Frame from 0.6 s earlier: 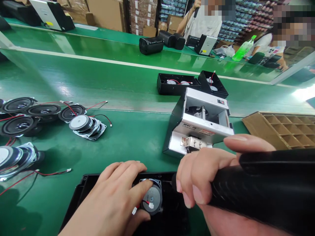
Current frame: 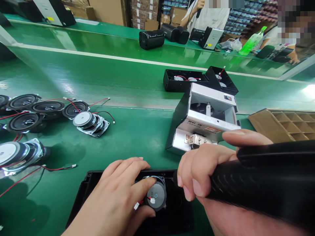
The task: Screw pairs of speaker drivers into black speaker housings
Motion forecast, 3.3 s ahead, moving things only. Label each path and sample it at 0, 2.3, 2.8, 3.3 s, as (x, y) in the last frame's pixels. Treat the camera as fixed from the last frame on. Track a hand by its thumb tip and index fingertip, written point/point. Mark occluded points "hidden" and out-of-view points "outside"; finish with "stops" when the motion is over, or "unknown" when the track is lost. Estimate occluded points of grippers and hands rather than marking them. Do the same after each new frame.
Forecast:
black housing with two speaker drivers: (135, 203) hidden hidden (134, 192)

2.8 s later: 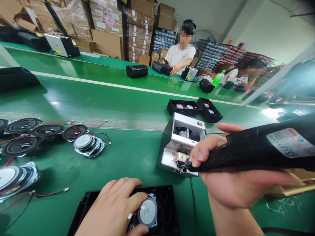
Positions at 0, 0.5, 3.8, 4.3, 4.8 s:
black electric screwdriver: (253, 149) (253, 153) hidden (275, 149) (256, 144)
black housing with two speaker drivers: hidden (128, 214) (135, 221) (126, 213) (129, 214)

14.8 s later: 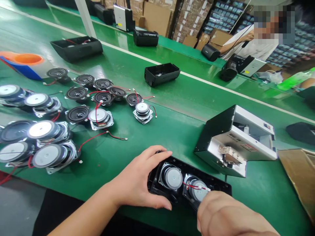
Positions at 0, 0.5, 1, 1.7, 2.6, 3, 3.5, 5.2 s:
black electric screwdriver: hidden hidden hidden outside (294, 145) (314, 157) hidden hidden
black housing with two speaker drivers: (188, 186) (190, 185) (188, 184) (189, 186) (188, 185) (188, 185) (182, 181) (187, 183)
left hand: (171, 214)/(172, 153) (170, 217)/(173, 157) (161, 180)/(176, 169) (164, 180)/(179, 170) (168, 182)/(180, 172) (168, 183)/(179, 172) (168, 188)/(177, 174) (168, 184)/(177, 174)

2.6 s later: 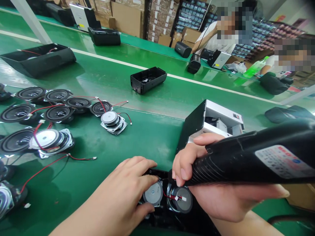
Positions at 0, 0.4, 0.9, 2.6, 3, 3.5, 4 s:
black electric screwdriver: (249, 159) (269, 172) hidden hidden hidden hidden hidden
black housing with two speaker drivers: (170, 200) (170, 200) (163, 197) (168, 198) (168, 198) (169, 198) (172, 201)
left hand: (147, 203)/(160, 186) (148, 204)/(160, 187) (148, 211)/(156, 190) (148, 205)/(157, 190) (150, 205)/(156, 191) (150, 207)/(156, 192) (150, 194)/(159, 180)

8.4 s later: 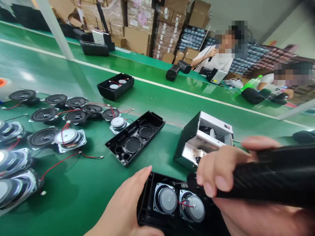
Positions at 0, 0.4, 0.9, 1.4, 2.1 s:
black electric screwdriver: (266, 177) (216, 167) (196, 170) (247, 174) outside
left hand: outside/(149, 171) outside/(150, 171) outside/(151, 171) outside/(151, 172) (158, 227)/(150, 169)

